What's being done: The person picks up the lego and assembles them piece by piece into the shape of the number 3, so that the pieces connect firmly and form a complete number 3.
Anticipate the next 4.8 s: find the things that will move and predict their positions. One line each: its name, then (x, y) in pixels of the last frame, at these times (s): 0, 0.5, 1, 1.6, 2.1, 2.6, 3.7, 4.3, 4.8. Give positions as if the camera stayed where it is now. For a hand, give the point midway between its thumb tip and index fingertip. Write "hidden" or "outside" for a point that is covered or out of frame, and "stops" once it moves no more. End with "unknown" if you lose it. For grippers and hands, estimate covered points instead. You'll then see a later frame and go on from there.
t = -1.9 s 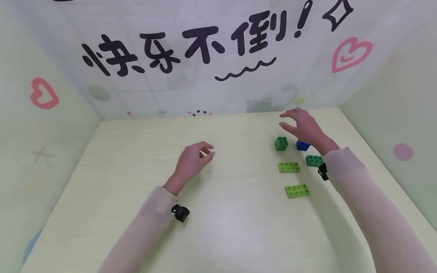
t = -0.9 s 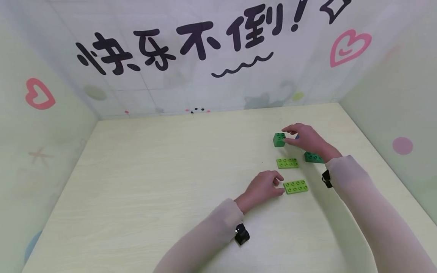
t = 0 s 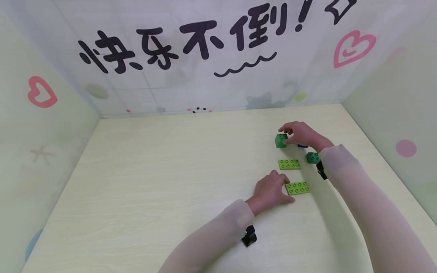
small green square brick: (281, 140) (281, 140) (282, 139) (289, 148) (297, 158) (301, 168) (307, 183) stops
right hand: (275, 136) (274, 138) (275, 138) (283, 148) (291, 158) (295, 168) (301, 183) stops

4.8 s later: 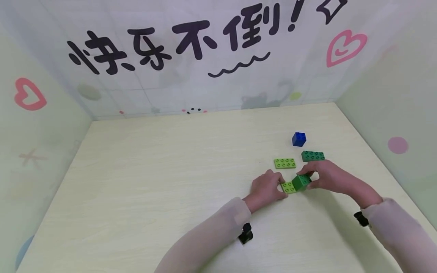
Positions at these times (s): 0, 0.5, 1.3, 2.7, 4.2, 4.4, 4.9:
right hand: (297, 182) (295, 183) (295, 183) (312, 152) (307, 156) stops

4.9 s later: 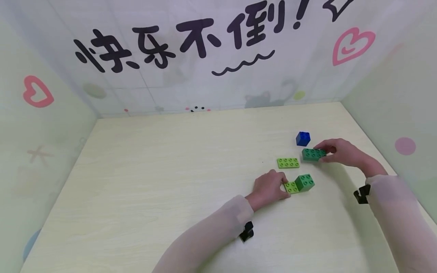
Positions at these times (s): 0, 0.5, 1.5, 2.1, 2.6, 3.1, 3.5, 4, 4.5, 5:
long dark green brick: (314, 155) (312, 157) (305, 166) (303, 176) stops
right hand: (310, 155) (308, 157) (301, 167) (300, 176) stops

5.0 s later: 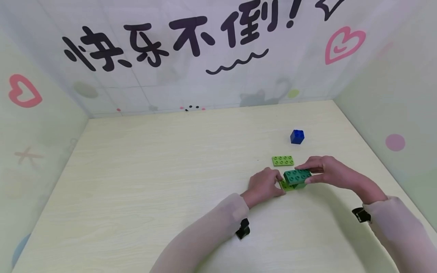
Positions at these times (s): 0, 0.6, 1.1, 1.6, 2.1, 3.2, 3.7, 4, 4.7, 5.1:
right hand: (294, 176) (293, 176) (294, 176) (295, 175) (301, 155) (296, 131) (292, 132) (291, 133) (292, 133) (295, 134)

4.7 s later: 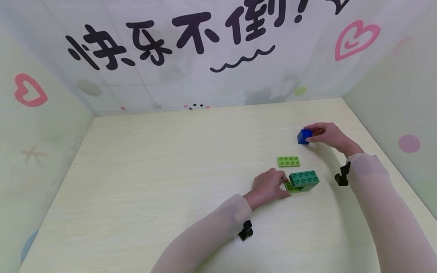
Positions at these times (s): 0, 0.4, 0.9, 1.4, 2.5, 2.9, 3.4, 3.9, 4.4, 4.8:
blue square brick: (305, 136) (306, 137) (308, 138) (309, 141) (311, 150) (313, 154) (315, 162) (315, 168) (316, 171) (317, 171)
right hand: (299, 133) (302, 134) (303, 135) (304, 138) (306, 148) (307, 153) (308, 160) (308, 167) (310, 170) (311, 171)

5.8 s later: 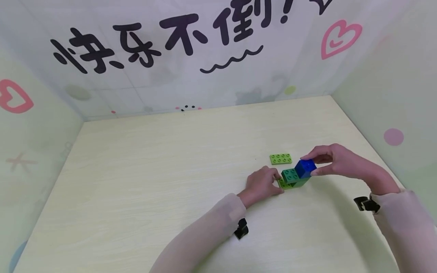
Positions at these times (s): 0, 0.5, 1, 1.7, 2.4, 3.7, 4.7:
right hand: (299, 168) (300, 167) (301, 161) (296, 151) (288, 153) (281, 158) (279, 159)

